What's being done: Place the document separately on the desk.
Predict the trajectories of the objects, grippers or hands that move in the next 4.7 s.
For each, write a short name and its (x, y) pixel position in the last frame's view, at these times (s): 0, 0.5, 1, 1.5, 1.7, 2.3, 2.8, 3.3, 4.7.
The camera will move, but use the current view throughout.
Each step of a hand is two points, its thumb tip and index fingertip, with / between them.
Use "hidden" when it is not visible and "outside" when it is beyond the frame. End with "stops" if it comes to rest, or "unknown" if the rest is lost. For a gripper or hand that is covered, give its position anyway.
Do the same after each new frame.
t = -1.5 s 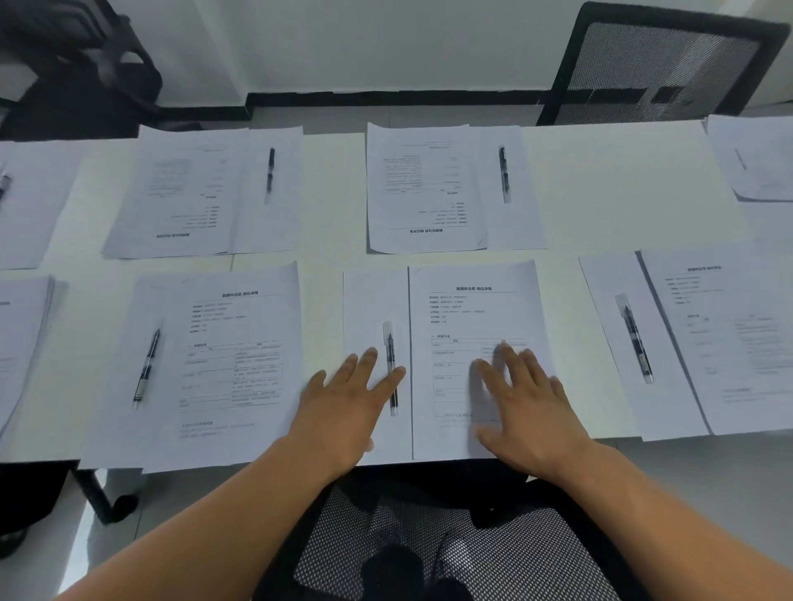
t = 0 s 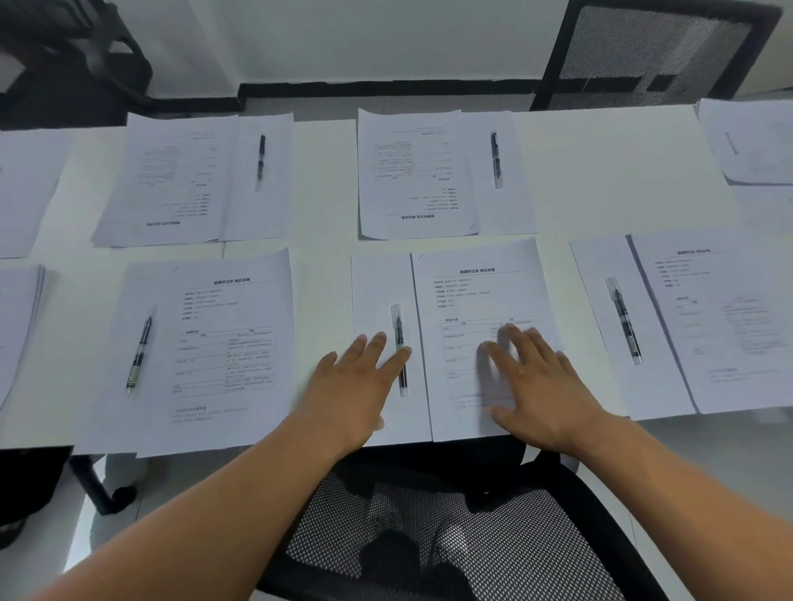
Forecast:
printed document: (222, 351) (222, 351) (222, 351) (222, 351) (222, 351) (222, 351) (222, 351) (219, 349) (240, 343)
left hand: (376, 410)/(405, 337) (376, 420)/(387, 331) (294, 494)/(275, 375) (58, 552)/(21, 422) outside (31, 469)/(33, 367) (71, 432)/(100, 355) (103, 404)/(142, 335) (107, 411)/(143, 342)
right hand: (495, 406)/(489, 340) (464, 406)/(459, 338) (363, 465)/(354, 360) (136, 519)/(132, 398) (62, 527)/(67, 410) (127, 430)/(144, 349) (174, 407)/(192, 345) (184, 402)/(197, 332) (200, 395)/(219, 333)

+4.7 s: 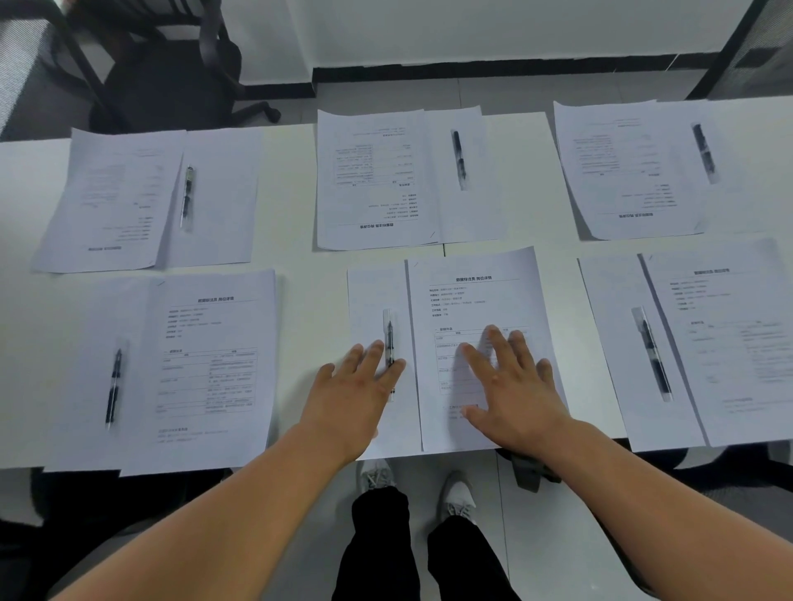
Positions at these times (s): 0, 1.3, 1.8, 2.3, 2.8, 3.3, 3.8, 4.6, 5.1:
left hand: (370, 418)/(399, 349) (408, 393)/(398, 314) (328, 440)/(307, 341) (124, 490)/(93, 384) outside outside/(2, 388) (47, 456)/(83, 373) (81, 438)/(111, 360) (102, 434)/(126, 359)
right hand: (464, 402)/(468, 339) (474, 383)/(477, 306) (404, 397)/(397, 304) (165, 458)/(159, 346) (8, 504)/(11, 388) (90, 432)/(105, 346) (139, 417)/(163, 344) (161, 422)/(195, 349) (172, 423)/(200, 351)

